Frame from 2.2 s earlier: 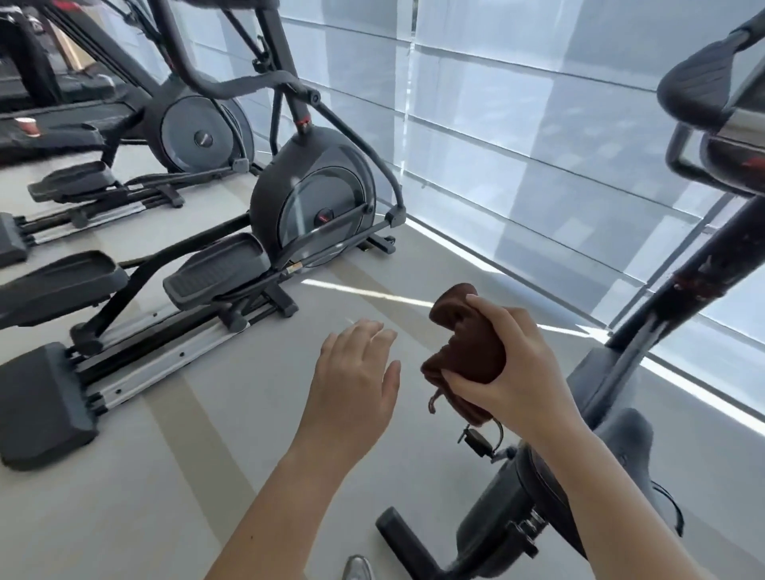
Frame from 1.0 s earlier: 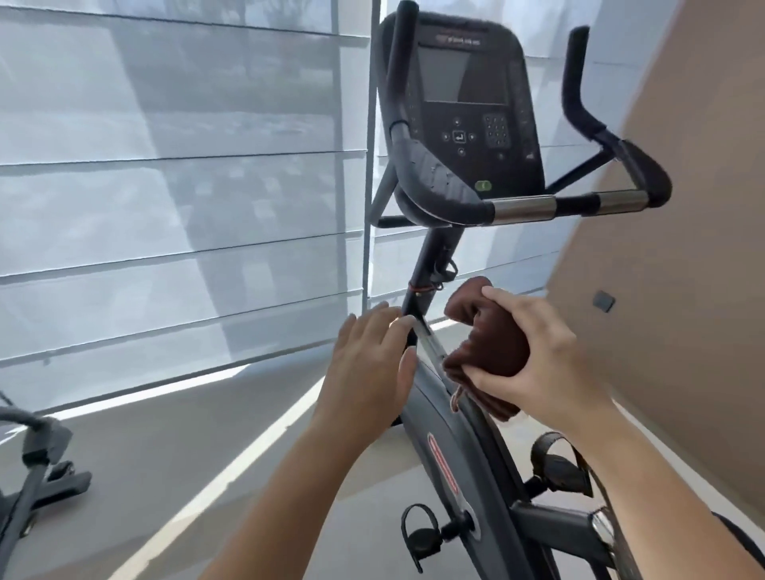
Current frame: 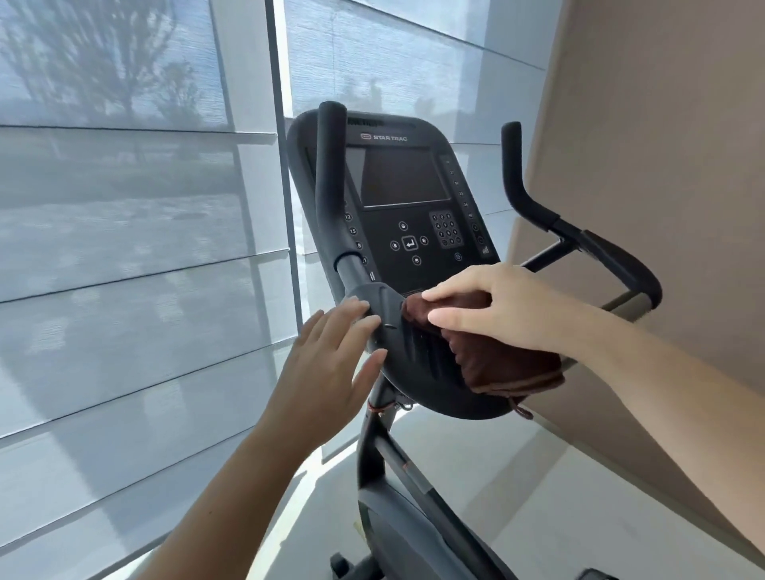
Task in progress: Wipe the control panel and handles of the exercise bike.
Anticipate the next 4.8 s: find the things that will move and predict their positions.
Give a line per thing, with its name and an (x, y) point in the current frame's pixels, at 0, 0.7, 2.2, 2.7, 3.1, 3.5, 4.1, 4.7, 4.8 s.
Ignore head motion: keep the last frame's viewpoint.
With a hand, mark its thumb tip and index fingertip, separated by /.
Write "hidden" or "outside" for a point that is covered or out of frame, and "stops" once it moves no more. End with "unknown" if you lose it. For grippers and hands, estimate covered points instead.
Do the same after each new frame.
brown cleaning cloth: (490, 347) (423, 334) (458, 350) (421, 326) (421, 326) (455, 366) (411, 345) (385, 343) (396, 364)
left hand: (378, 344)/(372, 324) (367, 338)/(361, 302) (374, 343)/(363, 304) (374, 341)/(362, 301) (377, 343)/(362, 301) (378, 341)/(361, 300) (361, 317)/(366, 276) stops
right hand: (427, 312)/(415, 283) (385, 309)/(365, 276) (421, 333)/(417, 259) (380, 316)/(366, 277) (379, 307)/(367, 274) (415, 349)/(401, 318) (371, 332)/(363, 302) (347, 339)/(343, 314) (365, 367)/(355, 339)

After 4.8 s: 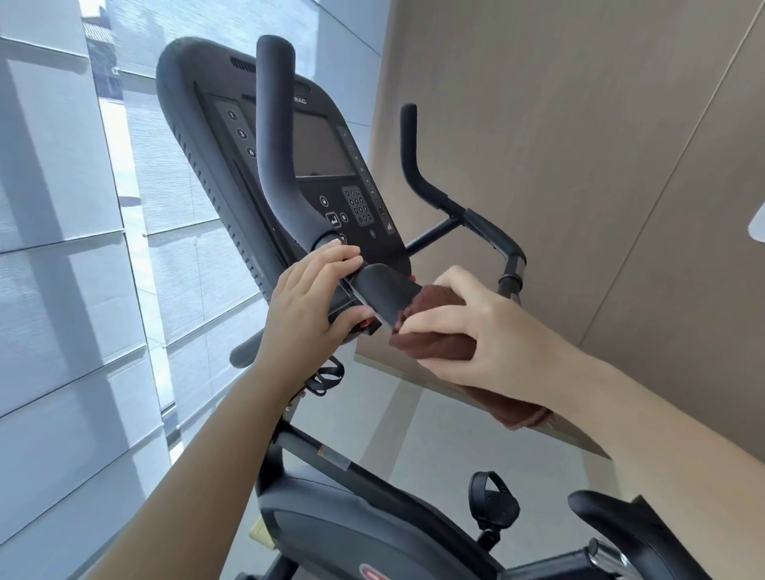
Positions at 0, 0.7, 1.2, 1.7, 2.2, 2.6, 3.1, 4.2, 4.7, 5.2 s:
brown cleaning cloth: (457, 347) (491, 348) (568, 338) (538, 365) (486, 359) (409, 331) (320, 143) (357, 212) (316, 175) (354, 187)
left hand: (375, 300)/(357, 263) (425, 343)/(371, 261) (431, 353)/(374, 260) (425, 353)/(378, 260) (388, 322)/(374, 270) (307, 274)/(295, 223) (302, 213)/(265, 110) (310, 222)/(269, 124) (307, 221)/(268, 122) (303, 228)/(270, 129)
right hand: (415, 358)/(396, 331) (434, 322)/(414, 289) (518, 304)/(520, 272) (495, 340)/(480, 315) (434, 311)/(421, 279) (366, 274)/(355, 232) (291, 80)/(312, 53) (315, 219)/(305, 194) (282, 151)/(281, 122) (323, 188)/(307, 157)

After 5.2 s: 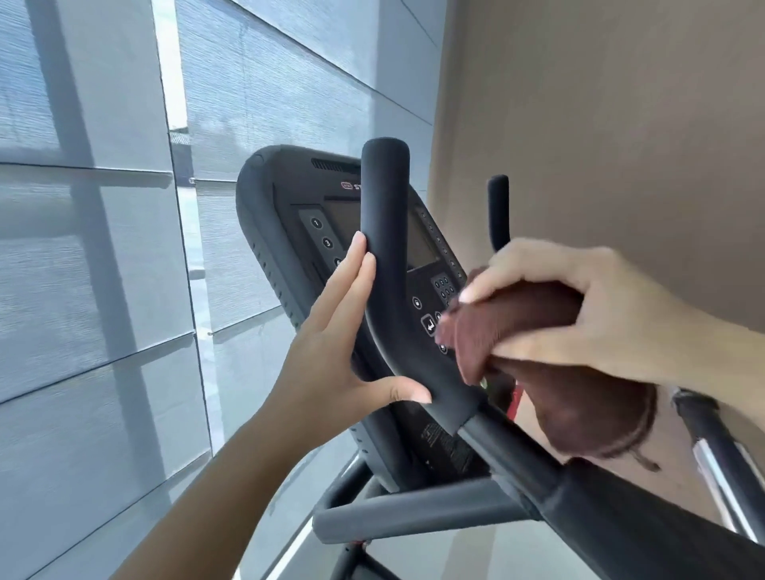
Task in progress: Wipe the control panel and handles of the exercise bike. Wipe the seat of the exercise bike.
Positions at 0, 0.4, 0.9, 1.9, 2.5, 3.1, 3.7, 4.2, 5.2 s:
brown cleaning cloth: (550, 365) (420, 259) (384, 239) (373, 380) (369, 314) (543, 516) (550, 530) outside hidden
left hand: (432, 393)/(377, 252) (356, 355)/(354, 254) (340, 341)/(346, 307) (341, 328)/(353, 305) (338, 326)/(349, 304) (329, 350)/(344, 322) (409, 426)/(431, 379) outside/(639, 526) outside
right hand: (487, 360)/(457, 312) (375, 236)/(373, 199) (360, 186)/(357, 154) (366, 371)/(348, 331) (350, 271)/(346, 239) (516, 511)/(487, 449) (490, 452)/(474, 408) outside unknown

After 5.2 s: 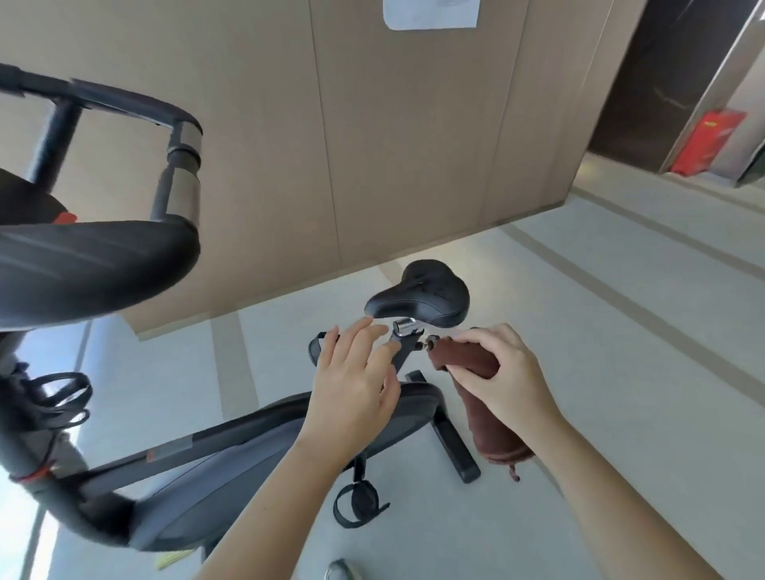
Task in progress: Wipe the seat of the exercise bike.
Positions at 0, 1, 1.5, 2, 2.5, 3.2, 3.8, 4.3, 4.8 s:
brown cleaning cloth: (480, 392) (456, 300) (434, 290) (438, 290) (440, 285) (421, 278) (401, 279) (403, 275) (411, 265)
left hand: (384, 362)/(391, 350) (404, 304)/(398, 288) (402, 307)/(392, 293) (404, 302)/(392, 291) (404, 301)/(382, 292) (440, 291)/(417, 302) stops
right hand: (450, 371)/(449, 342) (439, 291)/(437, 277) (416, 286)/(414, 279) (420, 289)/(413, 284) (428, 292)/(417, 287) (403, 290)/(393, 290) (388, 292)/(384, 290) (392, 290)/(388, 285) (407, 282)/(404, 282)

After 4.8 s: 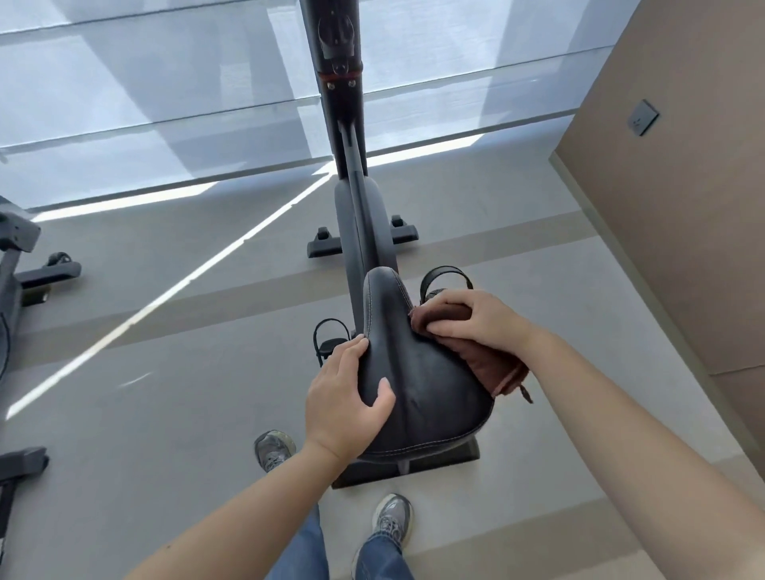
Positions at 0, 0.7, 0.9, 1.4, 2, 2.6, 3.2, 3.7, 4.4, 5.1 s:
brown cleaning cloth: (472, 347) (463, 373) (469, 427) (420, 390) (437, 404) (458, 405) (426, 374) (379, 347) (368, 323) (344, 351)
left hand: (385, 380)/(367, 340) (388, 381)/(372, 341) (384, 378)/(369, 341) (382, 378)/(369, 344) (379, 378)/(368, 341) (375, 378)/(366, 343) (376, 376)/(370, 354) (367, 408)/(335, 401) (379, 411)/(343, 420) (379, 412)/(345, 421)
right hand: (426, 329)/(415, 317) (424, 345)/(421, 329) (443, 414)/(444, 384) (394, 387)/(398, 356) (414, 368)/(419, 336) (424, 380)/(417, 355) (389, 364)/(387, 323) (374, 369)/(334, 322) (343, 358)/(304, 374) (327, 373)/(295, 403)

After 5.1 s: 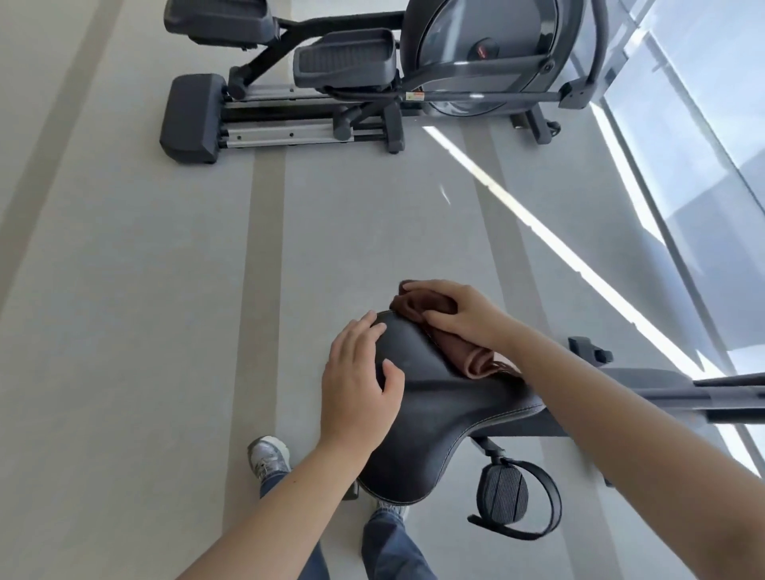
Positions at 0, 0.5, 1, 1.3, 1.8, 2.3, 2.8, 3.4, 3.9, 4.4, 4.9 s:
brown cleaning cloth: (448, 335) (548, 376) (540, 397) (480, 385) (460, 356) (404, 422) (439, 412) (383, 407) (374, 451) (345, 484) (349, 486)
left hand: (384, 358)/(381, 327) (382, 359)/(382, 324) (384, 361)/(383, 326) (394, 345)/(400, 313) (398, 332)/(422, 328) (402, 338)/(422, 326) (404, 351)/(422, 333) (368, 352)/(425, 342) (420, 395)/(460, 435) (432, 397)/(453, 436) (433, 399)/(449, 437)
right hand: (428, 317)/(403, 286) (524, 364)/(487, 339) (537, 377)/(547, 336) (477, 379)/(500, 342) (459, 351)/(486, 319) (400, 423)/(440, 401) (442, 408)/(493, 404) (381, 397)/(415, 418) (386, 451)/(420, 489) (367, 495)/(402, 531) (388, 524)/outside

